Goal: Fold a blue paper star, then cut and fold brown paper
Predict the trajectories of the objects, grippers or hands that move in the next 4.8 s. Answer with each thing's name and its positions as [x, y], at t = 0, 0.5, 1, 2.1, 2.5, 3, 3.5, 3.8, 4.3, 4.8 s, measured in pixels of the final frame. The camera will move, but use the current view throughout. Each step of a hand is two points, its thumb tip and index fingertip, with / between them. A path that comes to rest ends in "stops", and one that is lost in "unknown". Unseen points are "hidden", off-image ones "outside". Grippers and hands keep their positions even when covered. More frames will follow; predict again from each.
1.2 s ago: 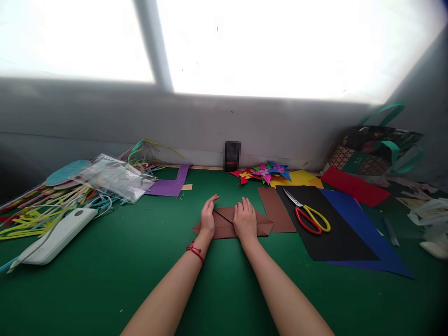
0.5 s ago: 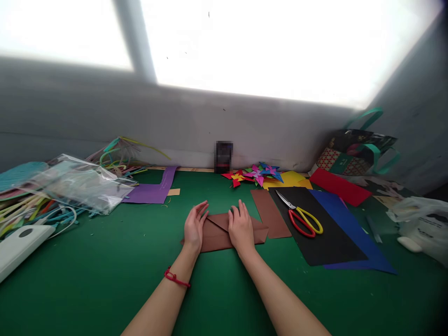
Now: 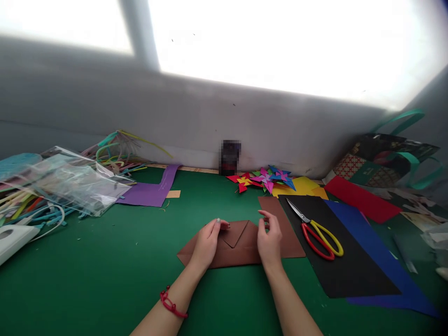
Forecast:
scissors with red and yellow handles: [314, 232] [309, 226] [297, 229] [303, 218] [280, 240] [263, 241] [260, 242] [256, 244] [261, 243] [287, 240]
left hand: [219, 220]/[228, 224] [222, 222]/[230, 225] [224, 224]/[231, 227] [225, 231]/[234, 223] [216, 257]/[231, 245] [217, 259]/[228, 243] [218, 260]/[228, 241] stops
right hand: [266, 220]/[262, 212] [321, 239]/[325, 233] [315, 242]/[311, 230] [290, 225]/[292, 222] [260, 234]/[265, 242] [243, 240]/[246, 243] [241, 236]/[246, 240] [235, 243]/[239, 243] [244, 244]/[249, 249] [271, 247]/[274, 253]

